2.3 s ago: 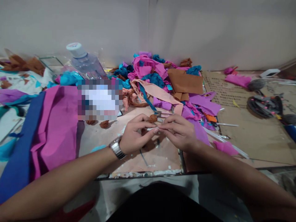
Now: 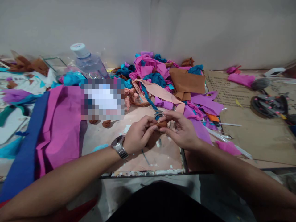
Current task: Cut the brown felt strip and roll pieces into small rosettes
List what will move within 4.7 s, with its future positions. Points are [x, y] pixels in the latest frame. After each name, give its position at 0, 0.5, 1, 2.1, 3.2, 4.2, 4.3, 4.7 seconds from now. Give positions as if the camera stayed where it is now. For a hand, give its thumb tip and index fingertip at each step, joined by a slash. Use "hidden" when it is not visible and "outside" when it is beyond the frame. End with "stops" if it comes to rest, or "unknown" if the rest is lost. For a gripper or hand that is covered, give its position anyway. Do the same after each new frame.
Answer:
brown felt rosette: [162, 124] [163, 124] [157, 114] [160, 117] [164, 123] [158, 114] stops
left hand: [156, 128]/[156, 125] [159, 127]/[158, 131] [154, 118]/[153, 121] [158, 125]/[157, 125] [162, 129]/[160, 128] [157, 122]/[154, 120] stops
right hand: [161, 130]/[163, 112] [163, 128]/[163, 112] [163, 124]/[163, 122] [161, 126]/[162, 127] [163, 127]/[164, 112] [161, 128]/[157, 122] stops

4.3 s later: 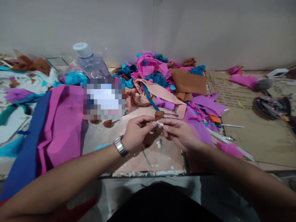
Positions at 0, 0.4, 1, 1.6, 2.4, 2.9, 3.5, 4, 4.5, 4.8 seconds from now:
brown felt rosette: [159, 115] [159, 115] [158, 114] [158, 115] [158, 114] [158, 114] [159, 115] [159, 115] [162, 118] [165, 124]
left hand: [159, 123]/[155, 121] [159, 123]/[155, 120] [158, 122]/[155, 119] [158, 123]/[156, 120] [159, 122]/[157, 122] [158, 121]/[155, 121] [157, 122]/[155, 121] [157, 122]/[155, 121] [160, 125]/[157, 125] [161, 129]/[160, 128]
right hand: [163, 128]/[159, 122] [163, 127]/[159, 122] [164, 127]/[160, 121] [165, 127]/[160, 121] [166, 127]/[160, 121] [165, 127]/[160, 121] [164, 126]/[161, 121] [165, 125]/[161, 120] [165, 124]/[162, 115] [164, 127]/[161, 119]

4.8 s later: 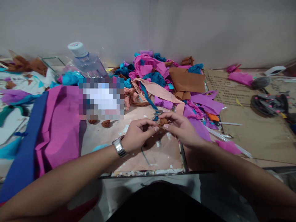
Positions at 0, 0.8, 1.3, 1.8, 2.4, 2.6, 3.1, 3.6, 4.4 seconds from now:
right hand: [162, 126]/[160, 118] [165, 129]/[161, 125] [163, 130]/[160, 126] [163, 127]/[160, 124] [161, 127]/[161, 122] [162, 126]/[160, 122] [162, 130]/[158, 123] [162, 132]/[160, 117] [160, 131]/[156, 123]

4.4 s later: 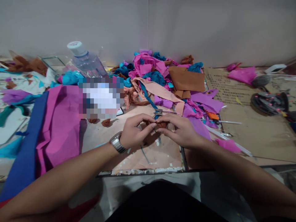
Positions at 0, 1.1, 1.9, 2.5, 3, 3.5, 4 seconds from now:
left hand: [155, 125]/[155, 123] [157, 122]/[154, 121] [158, 121]/[154, 121] [158, 127]/[159, 125] [159, 126]/[159, 127] stops
right hand: [160, 130]/[156, 122] [161, 128]/[156, 126] [161, 129]/[155, 125] [162, 123]/[160, 118] [162, 125]/[159, 122] [162, 124]/[159, 126] [161, 127]/[159, 126]

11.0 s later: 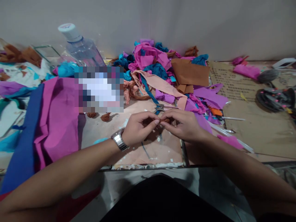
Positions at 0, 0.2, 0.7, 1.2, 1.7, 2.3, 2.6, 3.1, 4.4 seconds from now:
left hand: [160, 122]/[159, 122] [159, 122]/[160, 121] [158, 126]/[161, 122] [158, 123]/[160, 117] [160, 124]/[159, 121] [161, 123]/[160, 121] [162, 124]/[161, 123] [161, 123]/[160, 120] [160, 130]/[160, 118]
right hand: [162, 123]/[160, 120] [162, 123]/[161, 120] [163, 123]/[161, 120] [163, 122]/[161, 118] [162, 125]/[159, 122] [162, 126]/[161, 110] [162, 126]/[161, 118] [163, 126]/[160, 118] [163, 126]/[160, 122]

